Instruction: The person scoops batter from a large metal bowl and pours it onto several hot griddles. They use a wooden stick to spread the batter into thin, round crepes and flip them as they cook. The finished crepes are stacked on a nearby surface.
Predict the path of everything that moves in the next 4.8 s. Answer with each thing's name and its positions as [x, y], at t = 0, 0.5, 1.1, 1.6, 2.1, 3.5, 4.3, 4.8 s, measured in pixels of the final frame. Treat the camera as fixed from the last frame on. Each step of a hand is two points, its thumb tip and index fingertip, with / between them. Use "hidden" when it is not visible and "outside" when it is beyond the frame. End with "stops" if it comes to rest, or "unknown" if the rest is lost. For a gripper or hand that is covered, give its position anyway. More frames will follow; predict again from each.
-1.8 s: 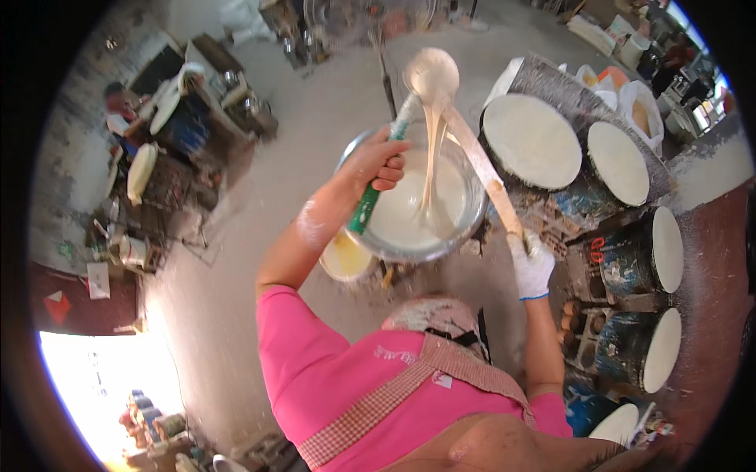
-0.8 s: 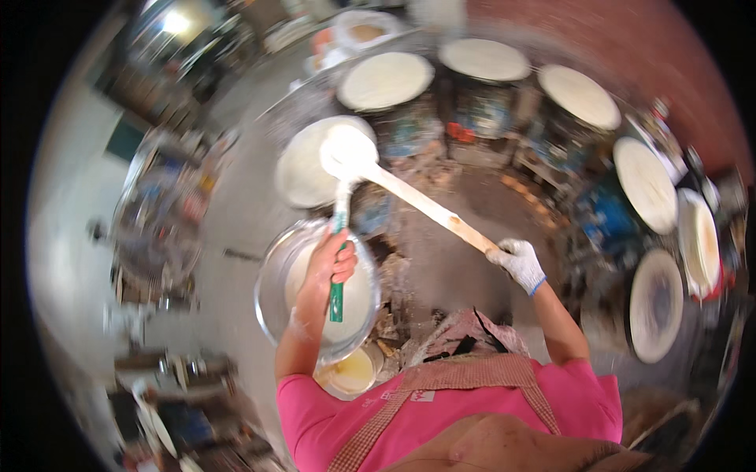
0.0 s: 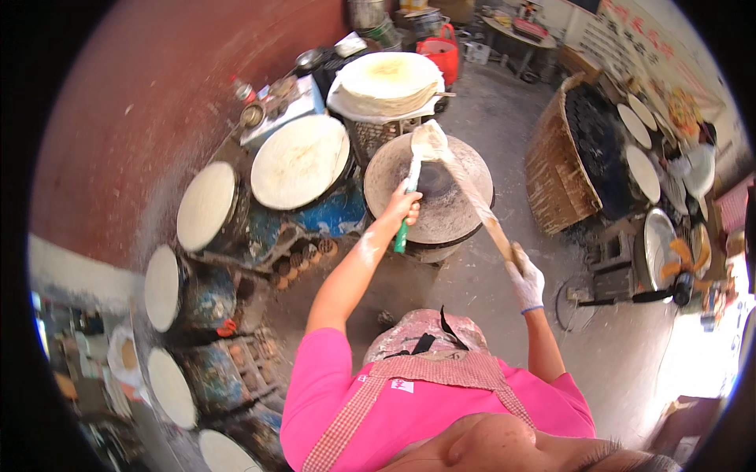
metal ladle with green handle: [412, 184] [414, 152] [347, 251] [340, 258] [337, 278] [334, 322] [331, 349] [307, 338]
long flat wooden stick: [478, 203] [471, 193] [439, 185] [467, 179] [438, 176] [435, 206] [411, 209] [434, 235]
left hand: [420, 196]/[415, 182] [409, 173]/[410, 148] [350, 275]/[343, 249] [345, 280]/[337, 255] [350, 299]/[337, 282] [352, 337]/[341, 335] [345, 362]/[341, 367] [317, 353]/[309, 344]
right hand: [510, 262]/[514, 252] [481, 232]/[486, 226] [450, 220]/[453, 216] [480, 215]/[480, 212] [467, 210]/[465, 206] [492, 202]/[488, 200] [474, 194]/[473, 193] [465, 292]/[471, 283]

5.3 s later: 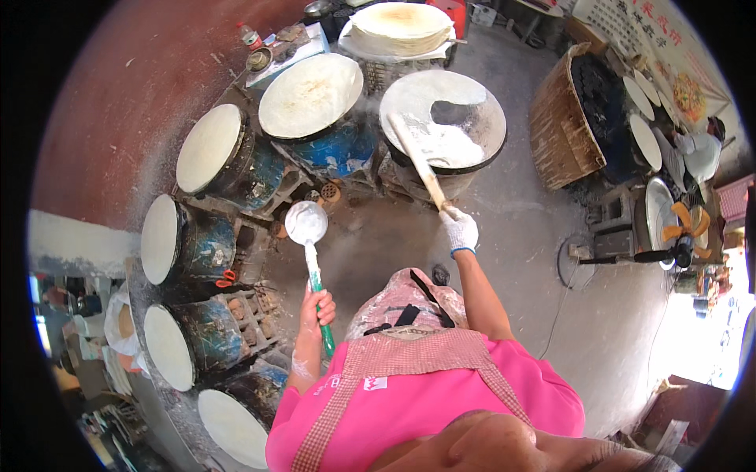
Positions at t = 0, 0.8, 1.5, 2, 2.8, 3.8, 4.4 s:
metal ladle with green handle: [314, 274] [342, 259] [361, 251] [338, 259] [360, 195] [402, 163] [408, 128]
long flat wooden stick: [422, 165] [436, 174] [476, 98] [467, 138] [462, 140] [474, 138] [469, 150]
left hand: [323, 293]/[317, 273] [349, 286]/[345, 264] [369, 276]/[365, 255] [343, 278]/[341, 261] [368, 207]/[365, 196] [406, 162]/[407, 162] [415, 129]/[410, 132]
right hand: [447, 214]/[450, 210] [469, 217]/[471, 217] [494, 128]/[493, 132] [479, 179]/[476, 183] [498, 181]/[501, 183] [502, 202]/[509, 189] [513, 203]/[513, 194]

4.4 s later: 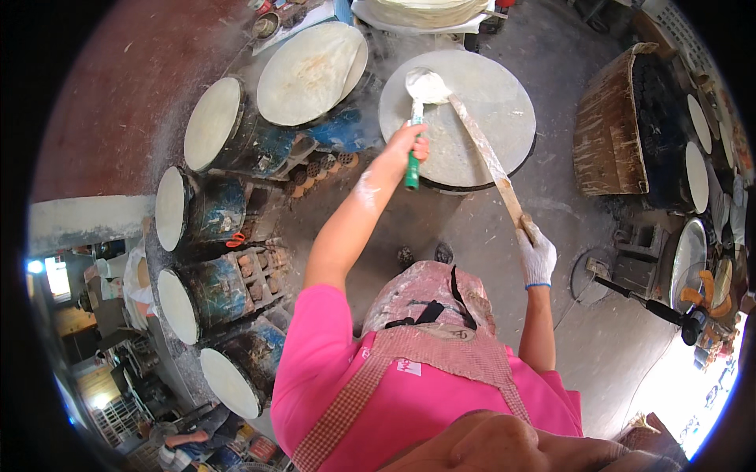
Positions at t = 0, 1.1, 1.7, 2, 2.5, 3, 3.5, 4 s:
metal ladle with green handle: [417, 122] [258, 272] [269, 262] [263, 244] [261, 214] [260, 248] [304, 405] [346, 399]
long flat wooden stick: [488, 157] [337, 124] [265, 52] outside outside outside [243, 348] [304, 387]
thin round crepe with browned center: [311, 73] [309, 72] [290, 53] outside outside outside stops
left hand: [424, 124]/[419, 126] [259, 277]/[262, 265] [268, 269]/[270, 254] [261, 253]/[266, 236] [258, 222]/[267, 206] [261, 247]/[264, 244] [309, 401]/[308, 400] [345, 395]/[351, 397]
right hand: [522, 233]/[526, 221] [381, 99]/[371, 90] [315, 25]/[316, 21] outside [491, 3]/[493, 5] [389, 5]/outside [233, 305]/[234, 299] [289, 375]/[283, 364]

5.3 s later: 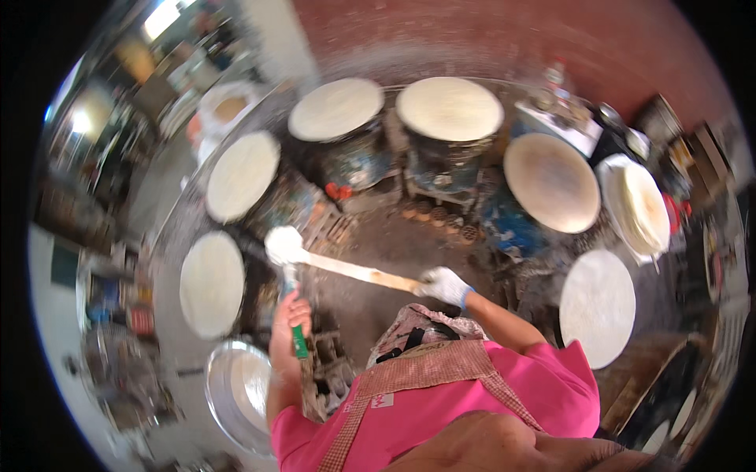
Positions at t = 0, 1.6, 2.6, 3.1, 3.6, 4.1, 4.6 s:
metal ladle with green handle: [291, 287] [470, 174] [465, 157] [441, 188] [424, 197] [413, 206] [406, 216]
long flat wooden stick: [364, 274] [570, 196] [575, 184] [554, 190] [547, 197] [546, 206] [559, 204]
left hand: [293, 289]/[296, 288] [463, 187]/[471, 167] [458, 174]/[462, 157] [433, 205]/[423, 210] [418, 217]/[416, 222] [407, 226]/[408, 232] [403, 237]/[403, 241]
right hand: [418, 292]/[424, 287] [560, 227]/[559, 225] [574, 224]/[573, 223] [573, 225]/[572, 224] [578, 230]/[578, 229] [583, 232]/[585, 232] [598, 225]/[597, 224]

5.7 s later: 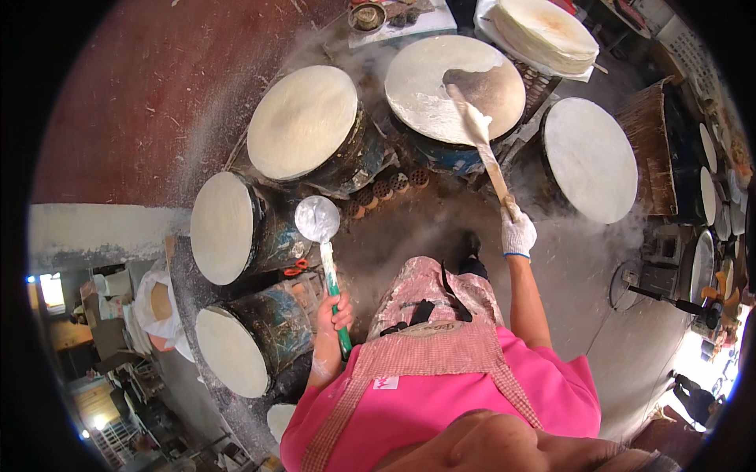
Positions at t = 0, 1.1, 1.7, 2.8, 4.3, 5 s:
metal ladle with green handle: [330, 271] [359, 243] [355, 248] [360, 218] [369, 262] [355, 388]
long flat wooden stick: [483, 149] [508, 134] [507, 71] [508, 114] [442, 103] [240, 298]
left hand: [335, 297]/[333, 270] [366, 274]/[363, 247] [368, 282]/[361, 255] [366, 234]/[361, 244] [378, 263]/[381, 274] [361, 384]/[371, 394]
right hand: [497, 204]/[500, 200] [521, 183]/[522, 181] [511, 113]/[514, 109] [530, 139]/[531, 138] [481, 141]/[488, 134] [284, 277]/[276, 270]

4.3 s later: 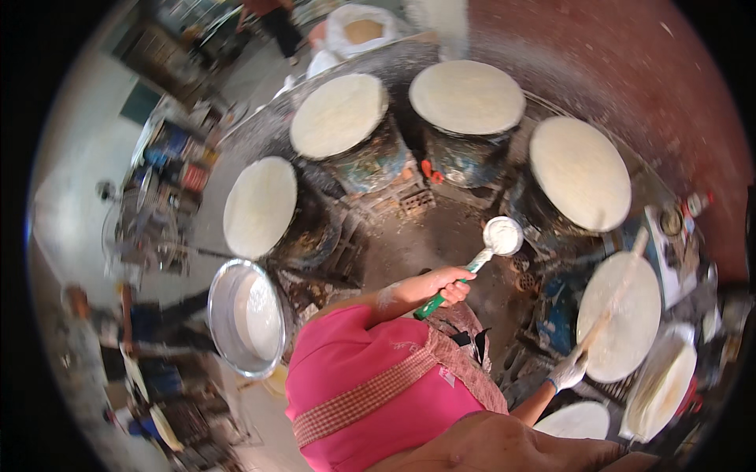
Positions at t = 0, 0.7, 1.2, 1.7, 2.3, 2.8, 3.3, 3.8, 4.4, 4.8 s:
metal ladle with green handle: [472, 267] [329, 261] [341, 258] [338, 252] [335, 259] [328, 262] [339, 257] [339, 264] [333, 266] [340, 262]
long flat wooden stick: [608, 307] [397, 126] [383, 131] [380, 119] [384, 119] [380, 150] [399, 83] [378, 69] [380, 75] [352, 74]
left hand: [473, 275]/[463, 279] [334, 267]/[328, 280] [346, 265]/[342, 277] [342, 258]/[342, 268] [340, 264]/[336, 278] [333, 266]/[328, 278] [343, 264]/[346, 257] [345, 270]/[342, 282] [338, 273]/[337, 272] [345, 267]/[345, 263]
right hand: [579, 348]/[583, 351] [432, 173]/[436, 163] [426, 154]/[425, 149] [427, 141]/[426, 134] [428, 142]/[429, 136] [423, 180]/[424, 175] [410, 119]/[417, 124] [386, 95]/[392, 96] [380, 96]/[388, 95] [357, 92]/[363, 82]

